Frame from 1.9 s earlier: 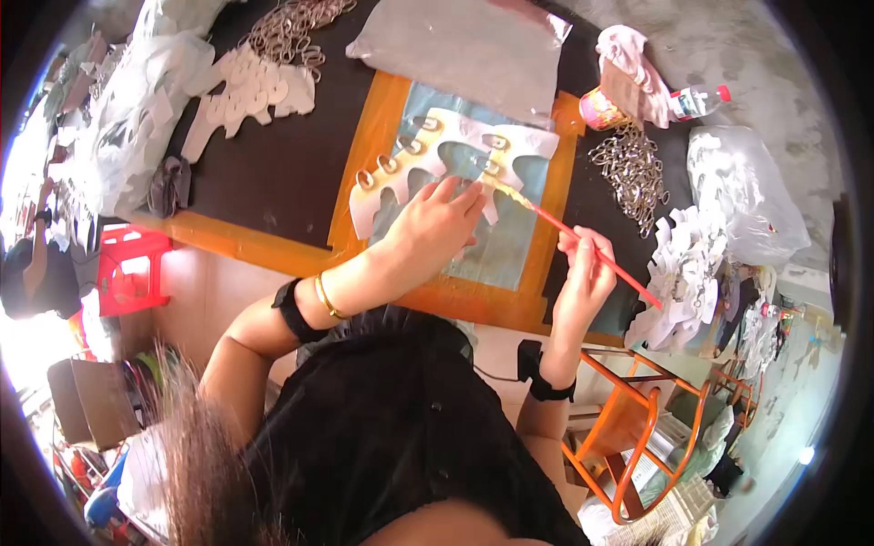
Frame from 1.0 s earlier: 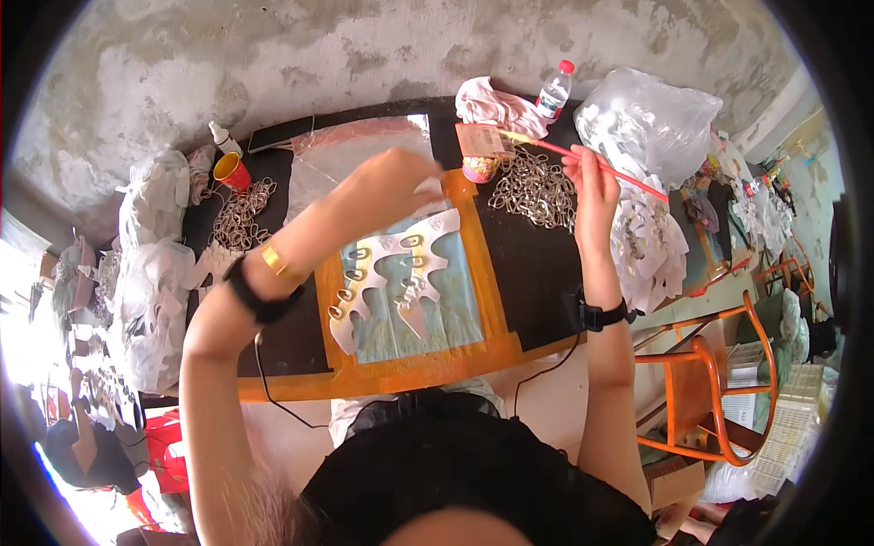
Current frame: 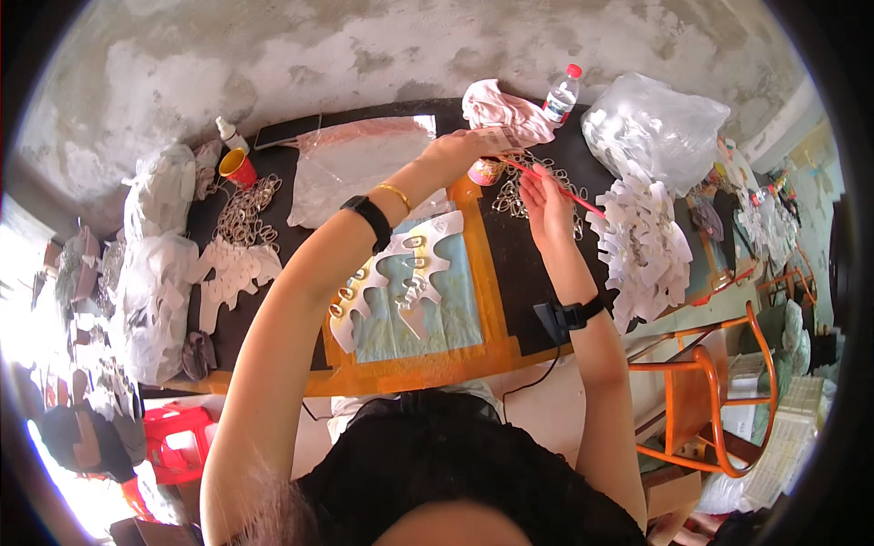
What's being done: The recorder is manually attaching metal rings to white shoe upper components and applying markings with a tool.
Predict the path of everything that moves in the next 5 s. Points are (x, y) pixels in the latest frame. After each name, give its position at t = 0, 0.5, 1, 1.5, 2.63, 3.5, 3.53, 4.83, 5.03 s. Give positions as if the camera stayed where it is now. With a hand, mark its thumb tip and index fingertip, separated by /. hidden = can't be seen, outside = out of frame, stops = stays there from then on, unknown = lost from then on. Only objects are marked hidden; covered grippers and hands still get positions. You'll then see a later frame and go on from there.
red-handled glue brush: (550, 184) (547, 203) stops
white shoe upper piece with metal rings: (422, 273) (422, 273) (422, 273) (422, 273) (437, 354) (464, 406) (464, 406) (458, 389) (456, 384)
small brown cardboard lid: (497, 139) (475, 145) (476, 166) (476, 166) hidden hidden hidden hidden hidden
left hand: (461, 161)/(486, 150) (473, 153)/(474, 114) (430, 163)/(418, 136) (361, 184)/(352, 154) (412, 395)/(443, 402) (442, 403)/(449, 397) (443, 404)/(450, 395) (429, 384)/(443, 381) (418, 378)/(433, 375)
right hand: (547, 176)/(537, 169) (459, 272)/(426, 259) outside outside (470, 396)/(461, 389) (490, 394)/(488, 371) (485, 393)/(484, 368) (475, 369)/(472, 361) (490, 356)/(487, 346)

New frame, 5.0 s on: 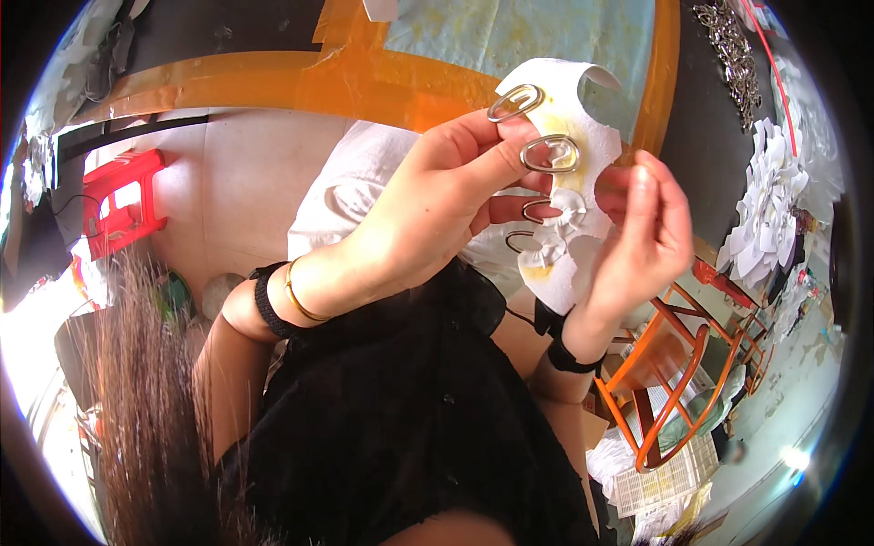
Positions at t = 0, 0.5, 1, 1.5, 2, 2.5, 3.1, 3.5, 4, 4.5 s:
white shoe upper piece with metal rings: (574, 184) (582, 174) (579, 174) (580, 156) (574, 138) (574, 154) (562, 143) (561, 154) (567, 158) (579, 194)
left hand: (531, 129)/(552, 141) (545, 124)/(564, 132) (539, 143)/(555, 150) (544, 135)/(553, 147) (549, 158)/(555, 153) (556, 173)/(559, 152) (533, 159)/(527, 140) (528, 157)/(530, 138) (528, 167)/(532, 149) (531, 207)/(533, 192)
right hand: (648, 174)/(647, 154) (704, 220)/(713, 217) (610, 153)/(672, 121) (635, 184)/(662, 167) (561, 166)/(587, 160) (569, 178)/(592, 173) (556, 173)/(587, 151) (566, 165)/(588, 159) (571, 159)/(586, 149) (595, 190)/(614, 150)

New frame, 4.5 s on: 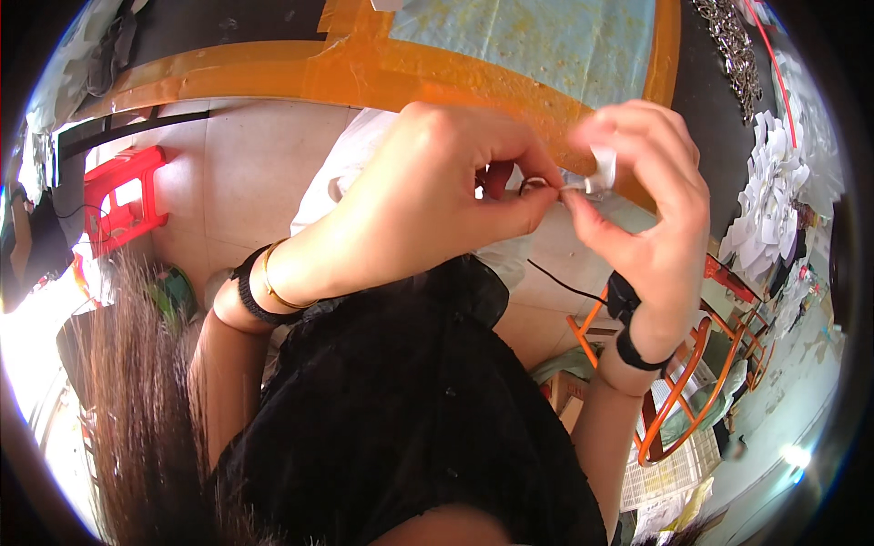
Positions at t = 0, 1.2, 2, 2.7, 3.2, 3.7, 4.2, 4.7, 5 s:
white shoe upper piece with metal rings: (580, 183) (566, 88) (562, 57) hidden outside hidden hidden hidden hidden
left hand: (534, 195)/(535, 180) (533, 84)/(535, 75) (542, 79)/(537, 81) unknown
right hand: (597, 178)/(615, 138) (588, 130)/(620, 119) (579, 114)/(596, 110) unknown

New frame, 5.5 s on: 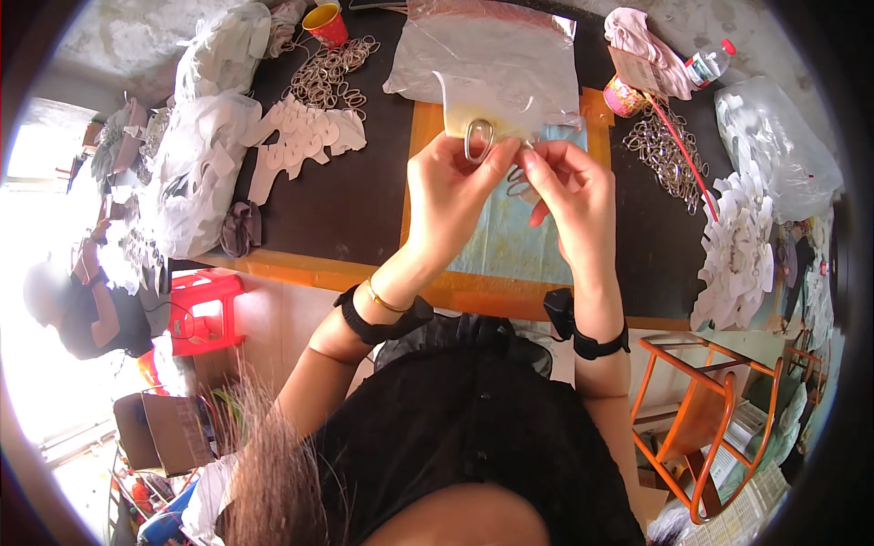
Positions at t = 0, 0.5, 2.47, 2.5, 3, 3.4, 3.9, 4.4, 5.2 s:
left hand: (509, 143)/(499, 149) (515, 136)/(499, 145) (503, 144)/(504, 153) (502, 141)/(504, 154) (513, 140)/(510, 137) (502, 127)/(490, 128) (502, 133)/(489, 129) (497, 140)/(483, 137) (498, 124)/(504, 126)
right hand: (528, 155)/(522, 160) (535, 152)/(528, 154) (520, 157)/(534, 153) (517, 163)/(530, 160) (522, 165)/(540, 173) (531, 165)/(555, 154) (528, 161)/(542, 158) (524, 157)/(529, 153) (533, 157)/(527, 147)

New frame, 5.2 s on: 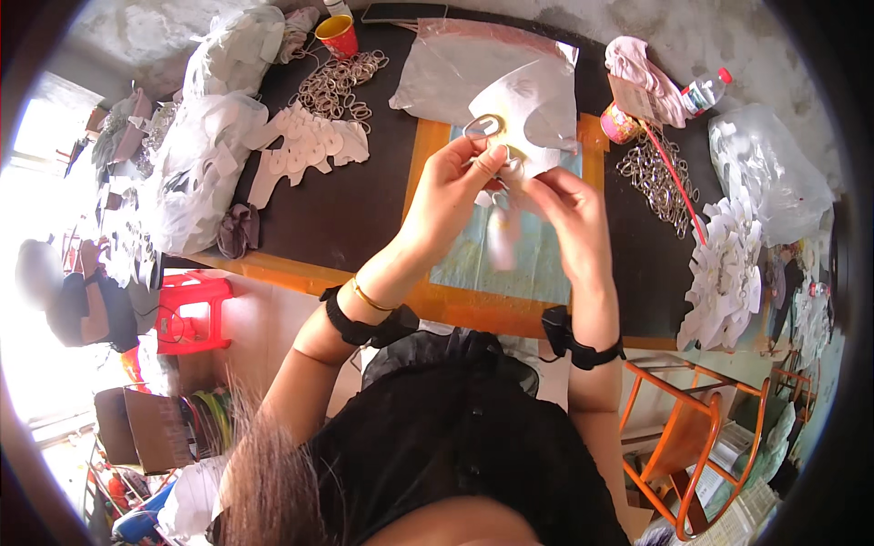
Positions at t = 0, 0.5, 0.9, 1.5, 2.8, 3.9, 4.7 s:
white shoe upper piece with metal rings: (519, 158) (526, 95) (527, 80) (532, 86) (525, 95) stops
left hand: (500, 149)/(506, 151) (519, 74)/(516, 75) (516, 71)/(512, 70) (526, 79)/(520, 68) (528, 93)/(516, 78) (524, 88)/(520, 71) (524, 85)/(521, 80)
right hand: (531, 181)/(526, 172) (562, 105)/(565, 87) (539, 88)/(547, 84) (545, 89)/(555, 83) (540, 99)/(551, 75) (543, 82)/(551, 74) (532, 94)/(545, 87)

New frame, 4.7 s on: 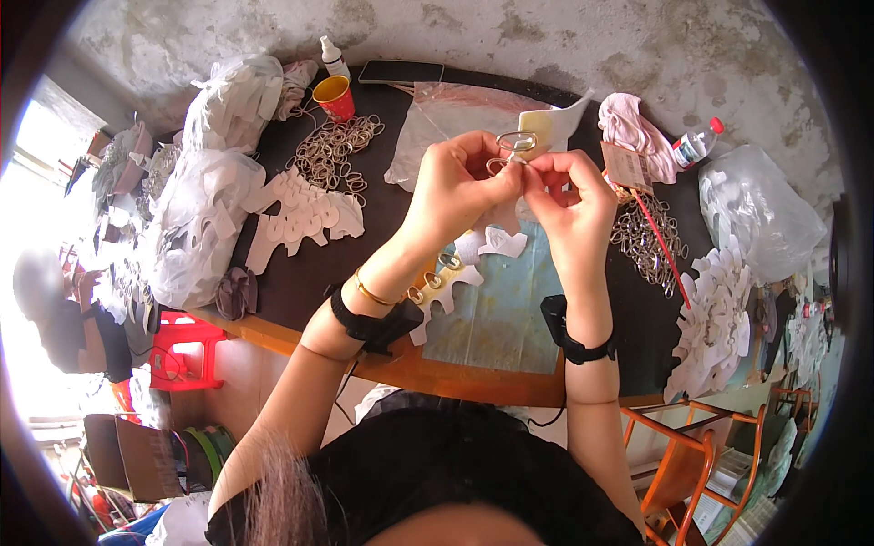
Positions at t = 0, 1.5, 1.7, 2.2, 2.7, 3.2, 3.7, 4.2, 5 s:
white shoe upper piece with metal rings: (516, 177) (520, 192) (519, 184) (512, 188) (532, 192) (537, 213) (543, 208) (546, 221) (550, 226)
left hand: (518, 170)/(515, 161) (524, 178)/(515, 169) (521, 175)/(512, 167) (508, 167)/(506, 164) (526, 171)/(523, 163) (516, 156)/(529, 153) (518, 166)/(520, 157) (496, 135)/(519, 150) (508, 148)/(532, 152)
right hand: (525, 177)/(539, 170) (545, 162)/(531, 171) (544, 158)/(531, 164) (524, 169)/(527, 181) (565, 151)/(552, 137) (549, 157)/(536, 151) (552, 158)/(546, 161) (567, 170)/(566, 178) (572, 163)/(570, 168)

